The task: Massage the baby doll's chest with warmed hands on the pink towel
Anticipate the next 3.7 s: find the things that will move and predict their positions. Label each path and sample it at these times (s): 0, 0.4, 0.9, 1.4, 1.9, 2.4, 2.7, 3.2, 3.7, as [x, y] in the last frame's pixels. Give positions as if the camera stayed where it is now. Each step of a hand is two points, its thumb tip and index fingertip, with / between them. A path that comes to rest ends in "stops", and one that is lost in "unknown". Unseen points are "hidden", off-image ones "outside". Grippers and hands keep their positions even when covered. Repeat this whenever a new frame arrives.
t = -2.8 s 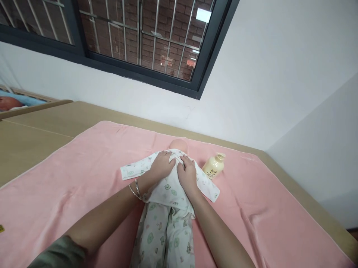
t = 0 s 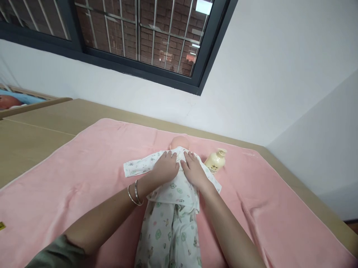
left hand: [177, 164]/[178, 160] [176, 157]/[175, 151] [168, 151]/[171, 146] [169, 152]/[170, 142] [183, 146]/[186, 141] [203, 137]/[209, 143] [202, 138]/[209, 143] [194, 146]/[203, 150] [185, 144]/[194, 146]
right hand: [181, 160]/[184, 152] [181, 160]/[183, 152] [177, 162]/[177, 153] [176, 164]/[176, 153] [208, 163]/[199, 146] [227, 154]/[222, 141] [217, 154]/[216, 147] [215, 146]/[216, 149] [211, 148]/[213, 145]

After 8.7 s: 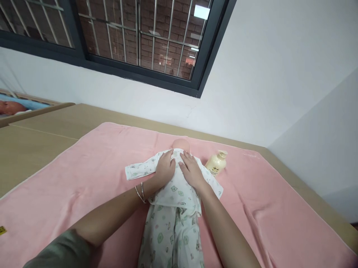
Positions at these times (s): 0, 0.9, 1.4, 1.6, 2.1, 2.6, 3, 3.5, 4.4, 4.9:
left hand: [173, 158]/[175, 150] [177, 163]/[179, 161] [176, 164]/[176, 161] [176, 166]/[178, 165] [176, 163]/[176, 163] [176, 158]/[175, 154] [177, 163]/[175, 158] [177, 160]/[175, 155] [176, 159]/[176, 160] [177, 166]/[179, 163]

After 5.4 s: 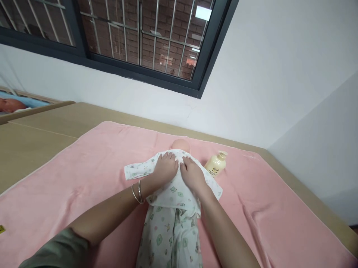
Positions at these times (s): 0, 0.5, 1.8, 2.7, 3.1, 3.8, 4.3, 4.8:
right hand: [182, 163]/[181, 157] [182, 163]/[183, 157] [182, 164]/[183, 156] [184, 161]/[184, 154] [183, 167]/[180, 161] [180, 166]/[182, 158] [185, 160]/[185, 154] [184, 160]/[188, 153]

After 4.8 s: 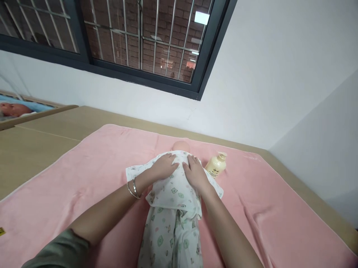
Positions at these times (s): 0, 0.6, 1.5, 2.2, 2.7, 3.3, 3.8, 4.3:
left hand: [177, 161]/[176, 156] [173, 157]/[171, 151] [189, 172]/[191, 163] [207, 148]/[211, 146] [203, 152]/[218, 155] [195, 176]/[211, 159] unknown
right hand: [184, 162]/[188, 154] [177, 166]/[179, 154] [211, 159]/[202, 144] [220, 157]/[218, 148] [200, 155]/[201, 146] [196, 162]/[193, 133] [156, 208]/[179, 162] [146, 218]/[152, 192]

